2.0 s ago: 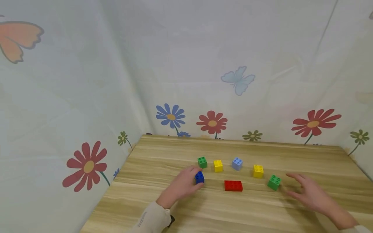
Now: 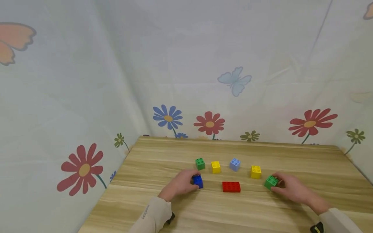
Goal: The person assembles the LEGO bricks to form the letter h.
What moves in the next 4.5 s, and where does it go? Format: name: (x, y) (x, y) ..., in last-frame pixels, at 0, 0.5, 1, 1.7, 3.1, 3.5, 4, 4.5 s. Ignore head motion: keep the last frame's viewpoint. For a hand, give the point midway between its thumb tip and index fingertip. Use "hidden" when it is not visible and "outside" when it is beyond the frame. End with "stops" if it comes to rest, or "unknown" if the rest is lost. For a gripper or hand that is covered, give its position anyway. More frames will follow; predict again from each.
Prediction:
dark blue square brick: (198, 182) (201, 185) (203, 186) (205, 189) (206, 191) (205, 192) stops
green square brick: (271, 183) (272, 183) (267, 183) (254, 184) (216, 184) (210, 184) (208, 184) (206, 184)
left hand: (196, 179) (200, 183) (202, 185) stops
right hand: (264, 181) (265, 181) (259, 181) (247, 181) (211, 181) (205, 181) (203, 182) (201, 181)

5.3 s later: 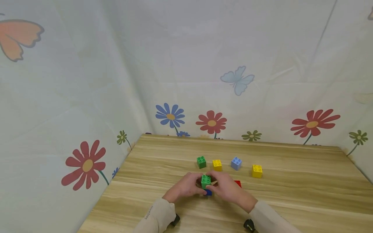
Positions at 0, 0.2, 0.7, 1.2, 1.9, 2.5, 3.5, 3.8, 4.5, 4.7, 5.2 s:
right hand: (201, 180) (201, 180) (201, 180) (202, 180) (202, 180) (203, 180) (206, 178) (214, 175) (239, 167) (243, 166) (246, 166)

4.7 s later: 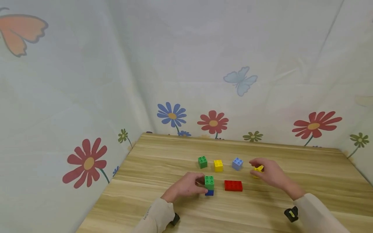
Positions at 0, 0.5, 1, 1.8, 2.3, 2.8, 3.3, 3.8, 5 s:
green square brick: (203, 162) (203, 162) (203, 162) (203, 162) (203, 162) (203, 162) (203, 162) (202, 166) (212, 163)
yellow square brick: (258, 170) (258, 170) (258, 171) (258, 172) (258, 172) (258, 171) (258, 172) (258, 174) (258, 178)
left hand: (204, 185) (205, 184) (205, 184) (198, 172) (198, 163) (200, 159) (201, 160) (200, 167) (210, 162)
right hand: (244, 166) (248, 167) (251, 166) (252, 167) (251, 167) (249, 169) (250, 170) (251, 173) (251, 178)

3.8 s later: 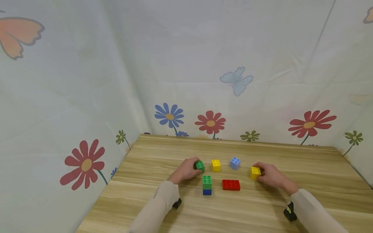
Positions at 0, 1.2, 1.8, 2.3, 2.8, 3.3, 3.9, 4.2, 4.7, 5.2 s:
green square brick: (200, 166) (209, 163) (231, 167) (249, 170) (251, 173) (252, 171) stops
yellow square brick: (255, 173) (255, 177) (254, 179) (254, 180) stops
left hand: (198, 167) (207, 162) (228, 166) (244, 169) (247, 171) stops

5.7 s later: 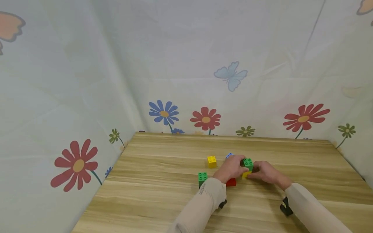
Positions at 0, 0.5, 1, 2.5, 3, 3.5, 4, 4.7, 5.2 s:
long red brick: (231, 183) (231, 183) (231, 183) (231, 183) (231, 183) (227, 181) (227, 181) (226, 181) (224, 175)
left hand: (243, 163) (242, 163) (239, 162) (202, 175) (201, 178) stops
right hand: (242, 172) (241, 172) (242, 171) (239, 180) (226, 182) (221, 180) (219, 179) (217, 178) (215, 174)

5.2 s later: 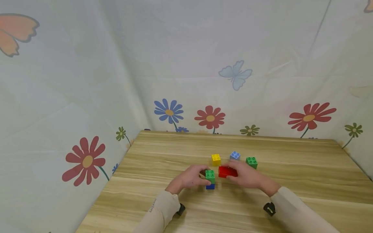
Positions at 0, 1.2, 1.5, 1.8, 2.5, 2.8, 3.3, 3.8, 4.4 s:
long red brick: (228, 172) (221, 172) (221, 172) (221, 173) (221, 172) (221, 172) (219, 173) (217, 172) (215, 172)
right hand: (219, 171) (213, 171) (213, 172) (212, 171) (213, 171) (212, 172) (211, 173) stops

